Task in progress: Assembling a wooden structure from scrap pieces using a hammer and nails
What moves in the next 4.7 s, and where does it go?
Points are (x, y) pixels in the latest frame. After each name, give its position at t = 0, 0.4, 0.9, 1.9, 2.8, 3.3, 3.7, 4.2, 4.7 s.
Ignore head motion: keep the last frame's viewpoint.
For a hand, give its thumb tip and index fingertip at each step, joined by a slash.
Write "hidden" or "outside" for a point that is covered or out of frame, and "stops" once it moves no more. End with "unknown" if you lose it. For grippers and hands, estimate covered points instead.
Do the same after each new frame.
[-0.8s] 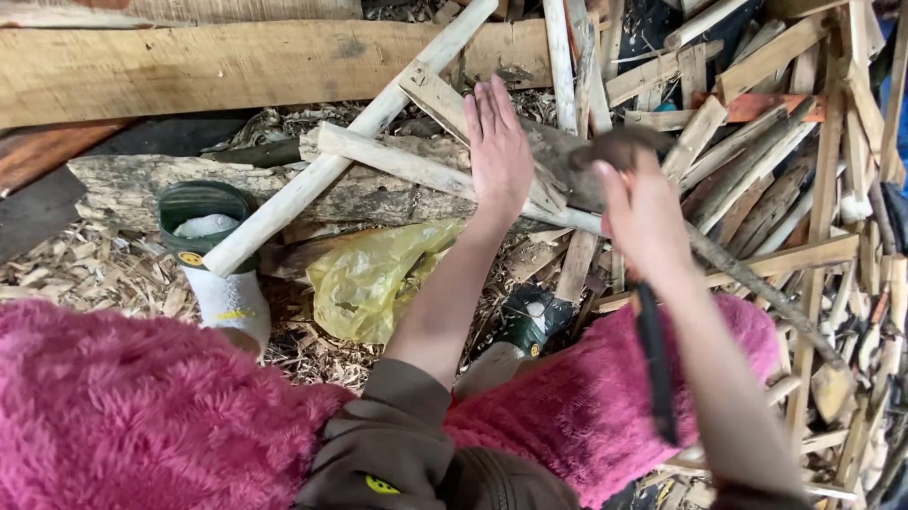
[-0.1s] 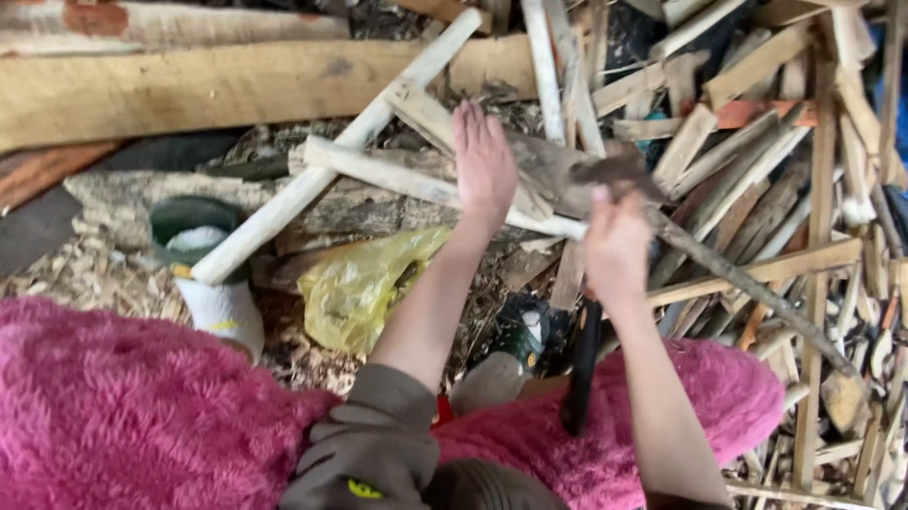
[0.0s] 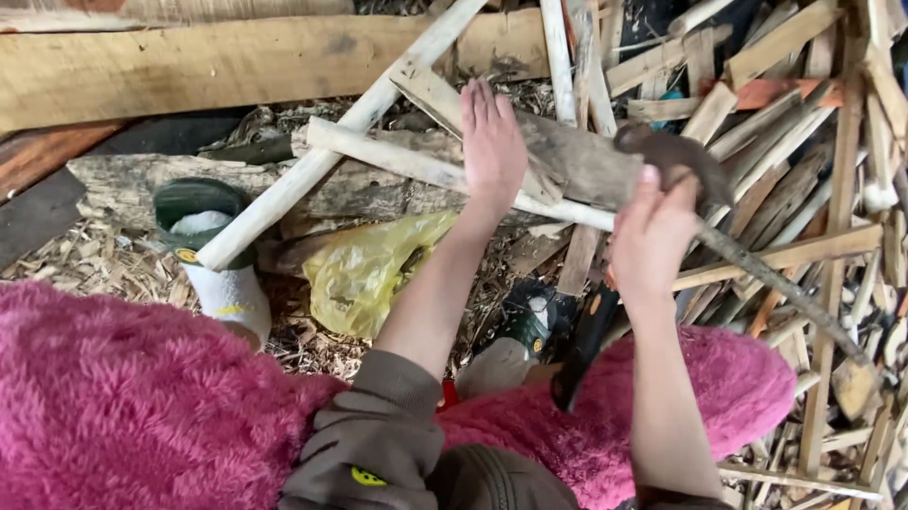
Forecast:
claw hammer with black grip: (619, 269) (619, 278) (646, 292) (455, 313) stops
wooden frame of sticks and board: (447, 135) (446, 133) (448, 136) (534, 188) (616, 240) (624, 307) (624, 313) (734, 479) (686, 498)
left hand: (503, 119)/(495, 98) (501, 119)/(494, 101) (501, 120)/(500, 101) (472, 144)/(441, 118) (708, 219)/(699, 156) (697, 281)/(688, 247) (731, 327)/(719, 294) (819, 458)/(724, 362) outside/(853, 411)
right hand: (648, 173)/(649, 173) (641, 183)/(640, 177) (687, 198)/(667, 215) (578, 229)/(542, 227) (599, 263)/(636, 223) (573, 330)/(609, 281) (576, 320)/(619, 257) outside outside

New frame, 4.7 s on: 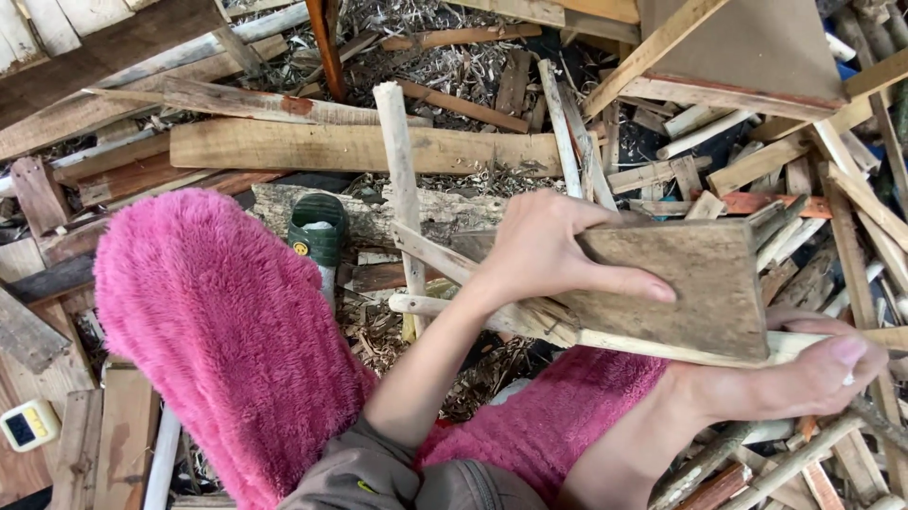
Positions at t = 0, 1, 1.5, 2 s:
wooden frame of sticks and board: (546, 300) (493, 282) (412, 307) (461, 260)
left hand: (657, 295)/(638, 229) (471, 180)/(479, 184) (275, 196)/(269, 214) (355, 146)/(381, 165)
right hand: (856, 365)/(815, 335) (628, 246)/(628, 235) (494, 262)/(499, 244) (441, 320)/(460, 274)

